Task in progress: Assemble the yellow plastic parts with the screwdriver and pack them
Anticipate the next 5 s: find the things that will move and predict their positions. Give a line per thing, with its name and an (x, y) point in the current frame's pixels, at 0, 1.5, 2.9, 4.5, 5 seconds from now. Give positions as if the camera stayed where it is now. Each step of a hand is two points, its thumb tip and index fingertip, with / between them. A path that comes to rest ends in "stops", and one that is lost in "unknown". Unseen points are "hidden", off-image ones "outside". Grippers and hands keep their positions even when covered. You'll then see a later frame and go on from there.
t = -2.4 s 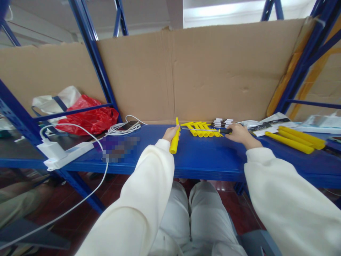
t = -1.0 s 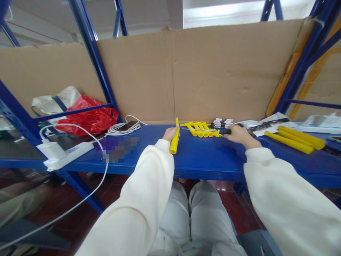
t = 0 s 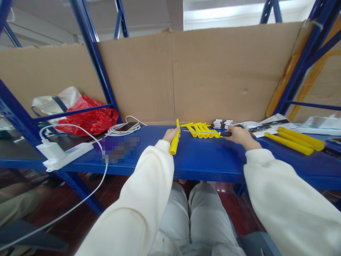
yellow T-shaped plastic handle: (175, 140) (177, 140) (189, 144) (182, 138) (182, 139)
black-handled screwdriver: (216, 133) (211, 138) (201, 142) stops
left hand: (180, 127)/(181, 130) (183, 126)/(183, 131) (200, 129)/(199, 135) (184, 124)/(185, 129) (185, 124)/(186, 129)
right hand: (226, 136)/(225, 133) (220, 140)/(218, 137) (199, 133)/(200, 134) unknown

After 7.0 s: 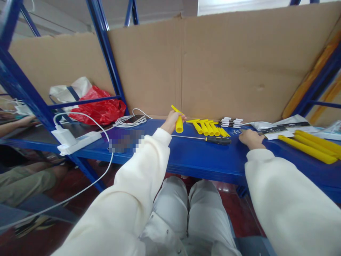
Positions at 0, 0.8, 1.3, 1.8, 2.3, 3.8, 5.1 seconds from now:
yellow T-shaped plastic handle: (179, 122) (177, 133) (178, 135) stops
black-handled screwdriver: (208, 139) (208, 139) (208, 139) (211, 138) (218, 127) stops
left hand: (183, 115)/(182, 110) (182, 128)/(177, 120) (183, 130)/(180, 121) (184, 130)/(182, 120) (184, 130)/(181, 120) (187, 130)/(183, 123) (186, 128)/(182, 122)
right hand: (241, 134)/(239, 135) (240, 136)/(235, 135) (223, 131)/(224, 134) (220, 142)/(216, 138) (233, 129)/(231, 124) (231, 131)/(230, 126) (230, 131)/(229, 128)

